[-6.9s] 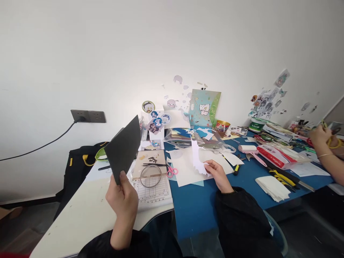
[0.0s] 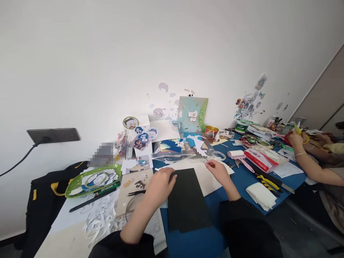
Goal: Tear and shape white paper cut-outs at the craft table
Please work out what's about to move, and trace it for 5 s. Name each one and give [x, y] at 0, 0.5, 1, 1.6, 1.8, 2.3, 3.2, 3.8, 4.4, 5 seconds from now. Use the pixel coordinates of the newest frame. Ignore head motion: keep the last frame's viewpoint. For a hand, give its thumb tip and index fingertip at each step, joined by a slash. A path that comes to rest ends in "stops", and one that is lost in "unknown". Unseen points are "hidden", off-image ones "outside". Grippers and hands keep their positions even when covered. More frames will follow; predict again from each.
long jagged white paper strip: [199, 144] [199, 144] [199, 144] [198, 146] [198, 145] [203, 138] [169, 143] [168, 145] [164, 137] [162, 140]
wide branching white paper cut-out: [193, 139] [193, 139] [193, 139] [193, 139] [193, 139] [193, 139] [196, 140] [195, 140] [185, 124] [182, 125]
left hand: [173, 175]/[174, 171] [174, 160]/[170, 157] [175, 161]/[170, 155] [174, 159]/[170, 154] [174, 159]/[170, 154] [174, 159]/[172, 160] [173, 145]/[173, 145] [173, 145]/[172, 144] [170, 138]/[172, 137] [169, 139]/[171, 138]
right hand: [205, 165]/[205, 166] [203, 154]/[201, 152] [204, 148]/[203, 146] [200, 153]/[203, 152] [197, 153]/[202, 152] [200, 144]/[200, 145] [198, 140]/[200, 139] [197, 143]/[199, 142] [174, 132]/[174, 130] [173, 136]/[172, 133]

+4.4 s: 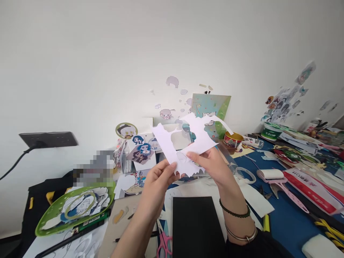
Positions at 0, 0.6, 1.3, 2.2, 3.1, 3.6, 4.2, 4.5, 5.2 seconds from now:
long jagged white paper strip: [171, 151] [166, 155] [166, 154] [170, 172] [173, 165] [174, 170] [168, 188] stops
wide branching white paper cut-out: [201, 133] [196, 135] [214, 124] [203, 135] [195, 130] [189, 132] [183, 134] [171, 140] [166, 133]
small translucent paper template: [182, 158] [180, 164] [187, 158] [186, 157] [177, 162] [177, 165] [175, 171] [172, 167] [169, 163]
left hand: [178, 162]/[182, 160] [178, 164]/[181, 159] [174, 160]/[179, 162] [162, 161]/[169, 157] [167, 161]/[164, 152] [171, 162]/[167, 150] [170, 160]/[178, 164] [171, 161]/[175, 165] [170, 160]/[176, 160]
right hand: [186, 152]/[186, 147] [184, 159]/[182, 152] [197, 150]/[194, 145] [194, 150]/[192, 151] [186, 154]/[185, 158] [183, 157]/[183, 159] [185, 156]/[185, 161] [180, 158]/[183, 153] [175, 163]/[175, 167]

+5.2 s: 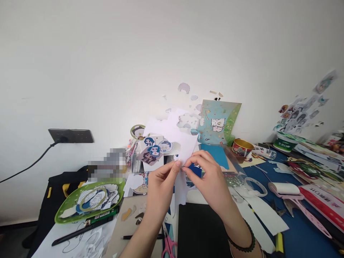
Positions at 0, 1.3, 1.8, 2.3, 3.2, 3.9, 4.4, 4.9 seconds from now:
long jagged white paper strip: [180, 188] [161, 191] [162, 192] [163, 192] [176, 195] [179, 174] [176, 157] [181, 164]
wide branching white paper cut-out: [178, 136] [156, 151] [154, 148] [155, 148] [199, 139] [223, 158] stops
small translucent paper template: [181, 166] [170, 174] [170, 173] hidden hidden [239, 148] [185, 157] [191, 157]
left hand: [182, 163]/[187, 163] [171, 161]/[169, 174] [171, 162]/[174, 169] [172, 161]/[173, 172] [189, 173]/[193, 175] [180, 163]/[176, 152] [174, 159]/[169, 151] [174, 159]/[173, 160]
right hand: [187, 166]/[187, 169] [177, 172]/[173, 173] [179, 175]/[172, 175] [174, 181]/[170, 185] [214, 149]/[213, 152] [230, 149]/[234, 144] [187, 172]/[188, 176] [201, 166]/[194, 176]

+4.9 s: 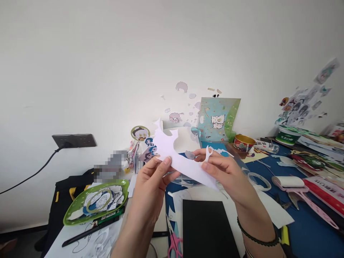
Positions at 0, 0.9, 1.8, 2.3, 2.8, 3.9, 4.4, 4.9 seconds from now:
long jagged white paper strip: [180, 161] [189, 178] [178, 169] [182, 167] [182, 169] [197, 164] [176, 165] [179, 164]
small translucent paper template: [190, 155] [235, 149] [187, 149] [193, 150] [192, 151] [202, 145] [220, 141] [205, 147]
left hand: [173, 157]/[172, 159] [177, 173]/[171, 185] [174, 159]/[173, 156] [161, 161]/[167, 173] [160, 163]/[168, 174] [184, 182]/[194, 169] [171, 161]/[168, 170] [165, 162]/[173, 167]
right hand: [200, 163]/[194, 173] [222, 164]/[220, 167] [208, 180]/[192, 159] [203, 166]/[196, 154] [207, 164]/[198, 154] [214, 171]/[204, 167] [216, 184]/[215, 168] [211, 170]/[210, 178]

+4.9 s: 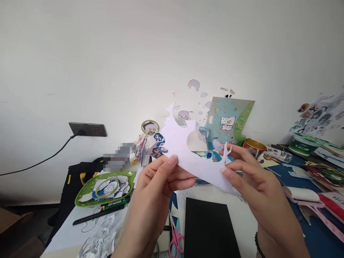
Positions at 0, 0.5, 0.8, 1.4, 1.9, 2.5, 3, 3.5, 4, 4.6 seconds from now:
long jagged white paper strip: [191, 160] [189, 159] [188, 157] [178, 180] [178, 182] [168, 172] [177, 163] [178, 161] [176, 158] [179, 158]
small translucent paper template: [218, 145] [214, 145] [214, 144] [208, 152] [206, 152] [223, 138] [207, 144] [206, 145] [194, 153] [198, 150]
left hand: [178, 156]/[186, 162] [180, 158]/[179, 166] [178, 159]/[175, 163] [169, 157]/[172, 169] [173, 161]/[171, 166] [180, 168]/[185, 167] [179, 176]/[195, 169] [195, 167]/[191, 163] [197, 170]/[194, 169] [199, 171]/[195, 166]
right hand: [223, 170]/[221, 178] [217, 165]/[217, 173] [218, 167]/[219, 176] [215, 181]/[218, 189] [211, 178]/[213, 187] [218, 171]/[212, 160] [205, 179]/[203, 185] [211, 173]/[205, 181] [203, 176]/[202, 188] [204, 179]/[203, 186]

